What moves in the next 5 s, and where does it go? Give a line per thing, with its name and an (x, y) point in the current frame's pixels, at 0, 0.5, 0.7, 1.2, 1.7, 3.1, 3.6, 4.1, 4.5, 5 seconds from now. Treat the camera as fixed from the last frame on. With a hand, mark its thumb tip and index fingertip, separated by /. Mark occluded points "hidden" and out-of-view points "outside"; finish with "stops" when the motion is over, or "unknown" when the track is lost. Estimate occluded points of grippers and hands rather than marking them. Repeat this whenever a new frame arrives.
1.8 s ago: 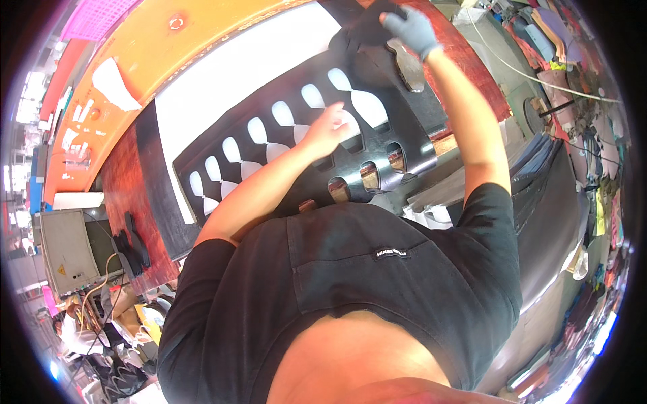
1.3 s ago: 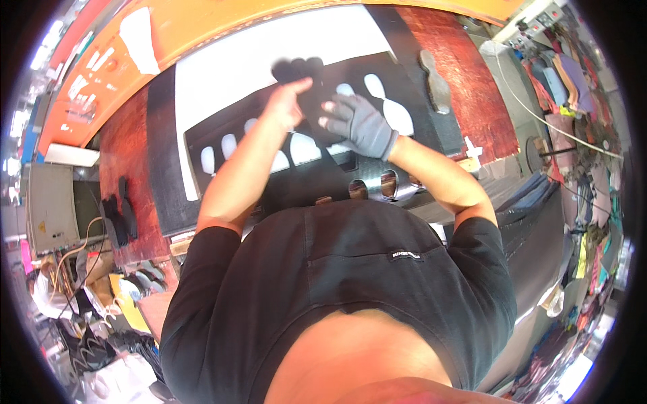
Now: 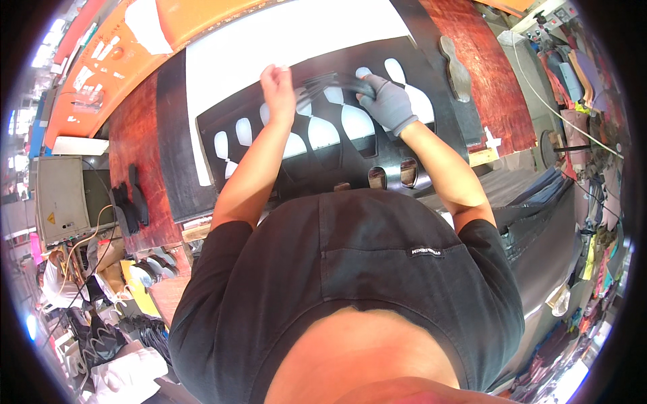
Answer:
stack of black cut soles: (326, 87) (292, 115) (260, 138) (159, 194) (156, 194) hidden hidden hidden hidden hidden
black sheet with sole-shaped holes: (321, 136) (321, 136) (321, 136) (336, 139) (333, 140) (389, 209) (399, 298) (386, 354) (376, 363) (381, 361)
left hand: (283, 70)/(276, 68) (304, 104)/(314, 106) (266, 106)/(264, 100) (160, 182)/(155, 181) (214, 187)/(211, 189) (353, 184)/(351, 180) (451, 331)/(452, 324) (446, 389)/(445, 387) outside outside
right hand: (361, 98)/(363, 81) (315, 131)/(315, 114) (315, 144)/(309, 119) (428, 118)/(435, 104) (448, 100)/(455, 97) (423, 356)/(426, 349) outside outside outside outside

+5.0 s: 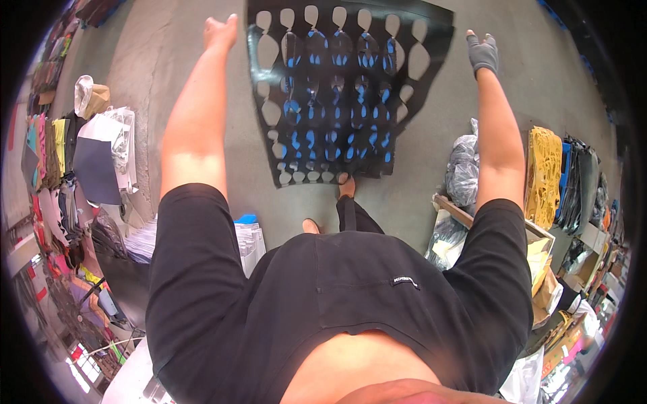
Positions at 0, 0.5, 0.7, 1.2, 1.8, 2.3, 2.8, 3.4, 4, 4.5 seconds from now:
glossy black rubber sheets: (121, 278) (121, 278) (121, 278) (121, 278) (175, 337) (189, 328) (186, 330) (175, 346) outside outside
left hand: (243, 15)/(217, 17) (249, 203)/(242, 195) (219, 231)/(207, 219) (207, 317)/(197, 322) (230, 341)/(237, 349) (227, 344)/(232, 342) (213, 354)/(215, 353) (211, 354)/(215, 350) (248, 369)/(252, 368) (243, 359)/(247, 352)
right hand: (464, 32)/(480, 35) (396, 233)/(403, 230) (366, 187)/(372, 186) (164, 225)/(165, 213) (161, 243)/(165, 234) (158, 236)/(160, 221) (145, 241)/(149, 227) (164, 263)/(154, 246) (249, 375)/(241, 371) (240, 360)/(238, 362)

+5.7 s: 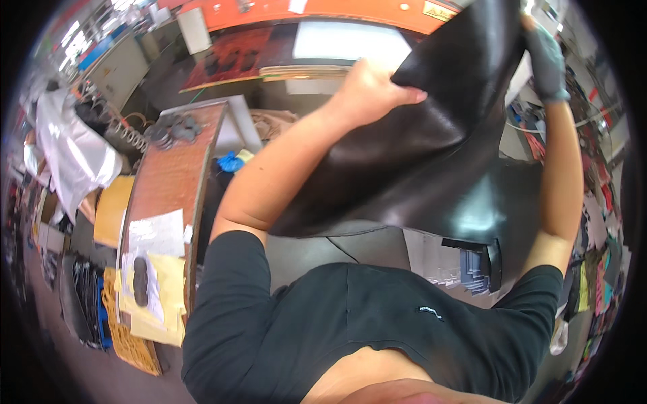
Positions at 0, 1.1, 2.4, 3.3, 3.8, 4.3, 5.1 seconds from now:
glossy black rubber sheets: (435, 141) (374, 56) (369, 20) (378, 22) (358, 38) (354, 63) (354, 65)
left hand: (419, 101)/(416, 91) (257, 108)/(258, 78) (276, 48)/(273, 40) (294, 19)/(290, 18) (300, 6)/(292, 9) (294, 51)/(287, 55) (303, 31)/(296, 32)
right hand: (526, 38)/(520, 25) (455, 52)/(454, 43) (486, 14)/(492, 18) (504, 8)/(509, 12) (430, 10)/(437, 12) (422, 91)/(429, 92) (408, 42)/(416, 44)

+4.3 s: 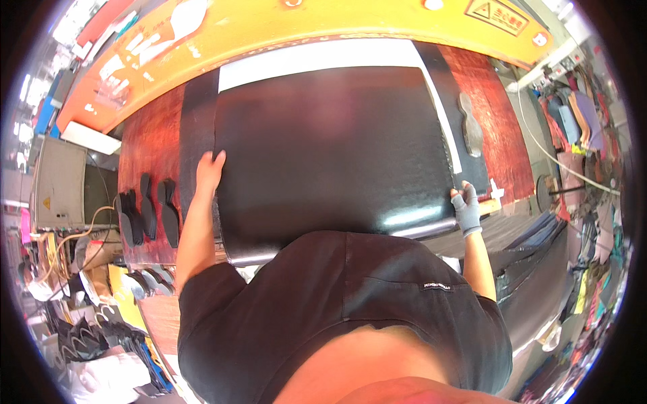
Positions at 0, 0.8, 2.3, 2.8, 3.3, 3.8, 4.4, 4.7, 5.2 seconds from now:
glossy black rubber sheets: (334, 157) (336, 152) (349, 150) (347, 139) (339, 123) (326, 125) (336, 131) (342, 124) (346, 116)
left hand: (224, 153)/(218, 156) (226, 97)/(217, 99) (227, 164)/(223, 167) (229, 173)/(225, 165) (233, 167)/(231, 174) (229, 167)/(224, 175) (337, 171)/(335, 143) (350, 179)/(358, 154) (347, 164)/(353, 153)
right hand: (450, 192)/(459, 183) (433, 70)/(444, 69) (444, 117)/(452, 110) (445, 129)/(446, 123) (441, 120)/(444, 119) (454, 133)/(456, 130) (451, 146)/(451, 140) (453, 132)/(452, 129) (462, 135)/(453, 135)

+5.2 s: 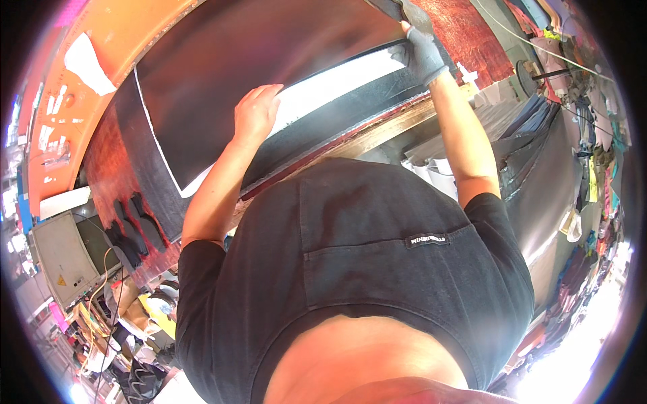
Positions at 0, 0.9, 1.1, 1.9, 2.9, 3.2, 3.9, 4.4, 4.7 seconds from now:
glossy black rubber sheets: (258, 56) (258, 58) (266, 45) (237, 58) (214, 70) stops
sole-shaped metal cutting die: (417, 15) (417, 15) (408, 4) outside (183, 120) (187, 121) (186, 115) (186, 115) hidden
red sliding press table with cutting board: (268, 81) (268, 81) (268, 81) (268, 81) (268, 81) (268, 81) (268, 81) (200, 57) (207, 27)
left hand: (280, 103)/(282, 88) (184, 145)/(168, 141) (181, 159)/(166, 158) (184, 157)/(181, 165) (169, 108)/(161, 99) (169, 96)/(168, 86) (167, 145)/(162, 136) (178, 138)/(174, 144) (161, 91)/(157, 100)
right hand: (402, 25)/(391, 29) (414, 37)/(422, 38) (403, 32)/(418, 20) outside (221, 144)/(200, 109) (213, 151)/(190, 124) (248, 148)/(241, 131) (251, 71)/(258, 68) outside

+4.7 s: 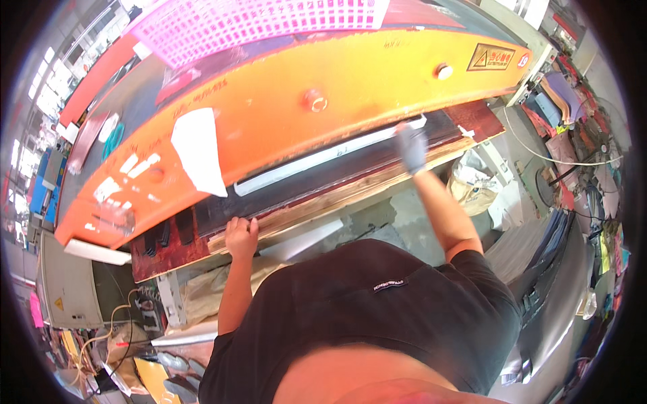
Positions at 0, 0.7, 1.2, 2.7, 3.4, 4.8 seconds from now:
red sliding press table with cutting board: (323, 172) (300, 176) (305, 169) (313, 249) (313, 249) (343, 213)
left hand: (254, 220)/(248, 228) (243, 204)/(239, 210) (249, 212)/(245, 218) (291, 288)/(281, 275) (296, 294)/(277, 270) (257, 250)/(253, 259)
right hand: (396, 128)/(398, 131) (352, 162)/(358, 159) (358, 164)/(367, 166) (294, 233)/(293, 203) (295, 231)/(296, 196) (500, 97)/(495, 102)

